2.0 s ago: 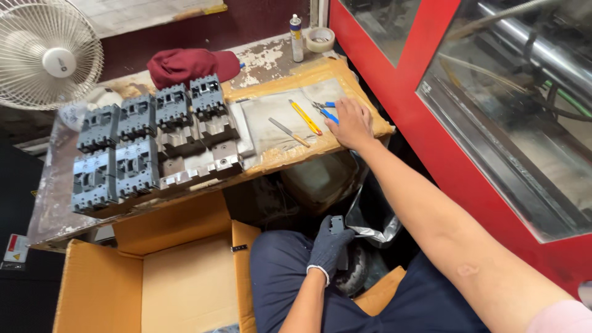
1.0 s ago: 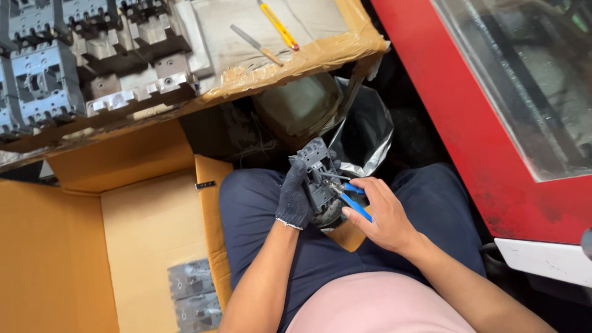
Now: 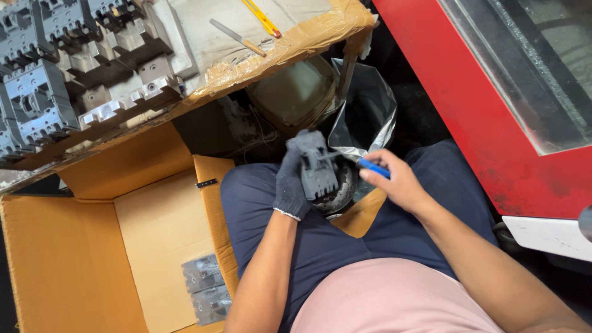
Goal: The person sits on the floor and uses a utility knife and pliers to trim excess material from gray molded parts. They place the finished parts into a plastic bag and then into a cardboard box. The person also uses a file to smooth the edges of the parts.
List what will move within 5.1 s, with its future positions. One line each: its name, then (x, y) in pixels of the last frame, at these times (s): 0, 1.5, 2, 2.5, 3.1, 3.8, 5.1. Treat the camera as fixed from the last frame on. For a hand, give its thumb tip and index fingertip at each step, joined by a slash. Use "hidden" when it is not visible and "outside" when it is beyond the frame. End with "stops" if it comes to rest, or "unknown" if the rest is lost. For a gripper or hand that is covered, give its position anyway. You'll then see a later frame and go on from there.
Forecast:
gray molded plastic housing: (314, 165) (329, 156) (319, 166) (319, 164) (315, 161) (313, 158) (244, 36)
blue-handled cutting pliers: (366, 165) (357, 193) (359, 169) (371, 141) outside stops
yellow utility knife: (262, 17) (262, 17) (262, 17) (262, 17) (257, 9) (274, 14) (274, 14)
flat metal file with tan handle: (238, 38) (238, 38) (238, 38) (238, 38) (238, 38) (253, 77) (266, 72)
left hand: (297, 150)/(314, 136) (337, 173)/(328, 140) (310, 158)/(318, 140) (314, 156)/(310, 141) (320, 165)/(311, 145) (315, 167)/(315, 152) (251, 46)/(247, 25)
right hand: (363, 173)/(365, 160) (353, 202)/(353, 179) (370, 172)/(360, 164) (367, 143)/(366, 131) (265, 23)/(265, 8) (274, 93)/(266, 83) (267, 74)/(267, 87)

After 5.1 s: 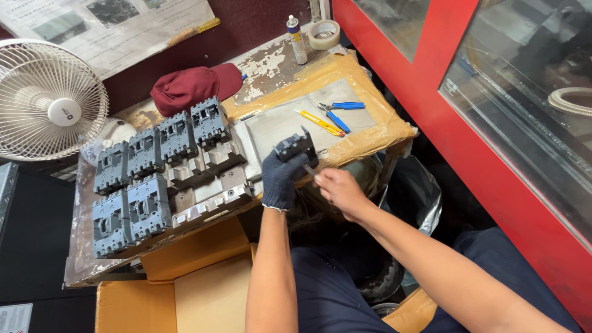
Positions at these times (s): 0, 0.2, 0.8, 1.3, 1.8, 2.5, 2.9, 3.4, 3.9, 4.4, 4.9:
gray molded plastic housing: (298, 150) (294, 148) (296, 151) (398, 246) (386, 225) (296, 140) (290, 137) (294, 142) (344, 244) (363, 264) (364, 256)
yellow utility knife: (321, 124) (321, 124) (321, 124) (321, 124) (321, 124) (321, 124) (321, 124) (321, 124) (321, 124) (304, 122) (377, 176)
flat metal file with tan handle: (313, 172) (308, 170) (352, 218) (414, 184) (421, 195) (320, 173) (304, 156) (313, 171) (386, 208) (294, 145) (294, 145)
left hand: (303, 157)/(300, 141) (302, 158)/(301, 143) (304, 156)/(299, 135) (414, 264)/(385, 221) (394, 234)/(379, 193) (301, 146)/(296, 130) (298, 142)/(295, 128) (300, 147)/(291, 125) (352, 248)/(342, 227) (373, 272)/(366, 259) (365, 243)/(359, 239)
right hand: (314, 175)/(314, 185) (312, 173)/(315, 183) (358, 221)/(358, 231) (419, 199)/(412, 204) (429, 219)/(420, 221) (330, 179)/(330, 193) (307, 159)/(306, 169) (320, 181)/(322, 191) (390, 224)/(385, 225) (308, 139)/(308, 132) (375, 193)/(371, 194)

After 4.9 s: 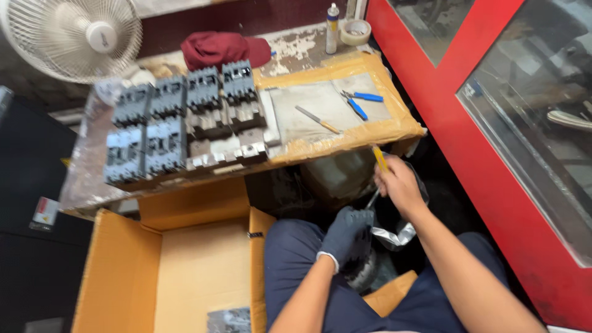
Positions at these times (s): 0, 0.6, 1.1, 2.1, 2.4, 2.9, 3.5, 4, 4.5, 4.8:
gray molded plastic housing: (362, 228) (365, 235) (374, 231) (370, 228) (373, 232) (366, 233) (360, 232) stops
yellow utility knife: (381, 161) (408, 225) (400, 239) (373, 250) (370, 252) (379, 264) (369, 269) stops
left hand: (365, 215)/(358, 213) (348, 215)/(364, 203) (342, 209)/(364, 202) (361, 231)/(364, 199) (365, 233)/(368, 202) (349, 225)/(361, 201) (336, 214)/(355, 202) stops
right hand: (381, 170)/(376, 171) (402, 229)/(396, 225) (389, 248)/(391, 233) (384, 259)/(396, 262) (385, 261)/(394, 263) (398, 269)/(394, 262) (384, 272)/(382, 266) stops

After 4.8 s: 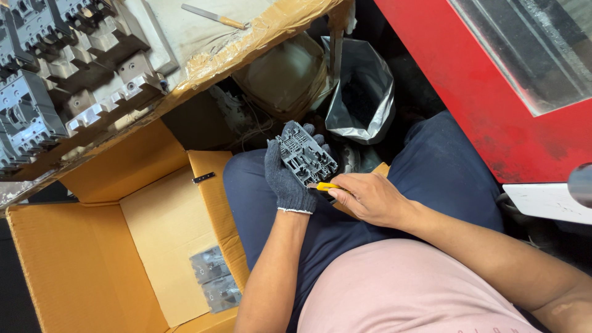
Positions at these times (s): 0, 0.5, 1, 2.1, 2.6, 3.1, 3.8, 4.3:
gray molded plastic housing: (306, 154) (304, 152) (299, 151) (294, 151) (297, 153) (295, 154) (291, 154) (299, 154)
yellow utility knife: (328, 187) (318, 217) (334, 190) (340, 164) (340, 163) (338, 164) (344, 165) (348, 175)
left hand: (273, 142)/(294, 124) (269, 141)/(290, 127) (268, 143)/(289, 122) (265, 146)/(285, 126) (265, 145)/(285, 126) (265, 146)/(283, 130) (260, 149)/(280, 127) (264, 152)/(286, 121)
right hand: (331, 193)/(332, 188) (327, 210)/(328, 208) (332, 199)/(332, 188) (344, 173)/(343, 159) (346, 172)/(343, 156) (344, 170)/(340, 158) (348, 172)/(342, 162) (356, 183)/(345, 166)

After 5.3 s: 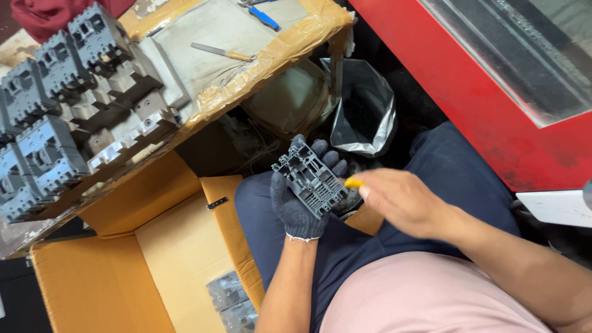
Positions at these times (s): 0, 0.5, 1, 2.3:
yellow utility knife: (353, 183) (334, 184) (335, 194) (339, 203)
left hand: (280, 176)/(304, 140) (293, 181)/(304, 144) (295, 183)/(309, 147) (275, 168)/(287, 142)
right hand: (362, 190)/(353, 176) (338, 196)/(355, 197) (341, 206)/(359, 203) (346, 207)/(348, 203)

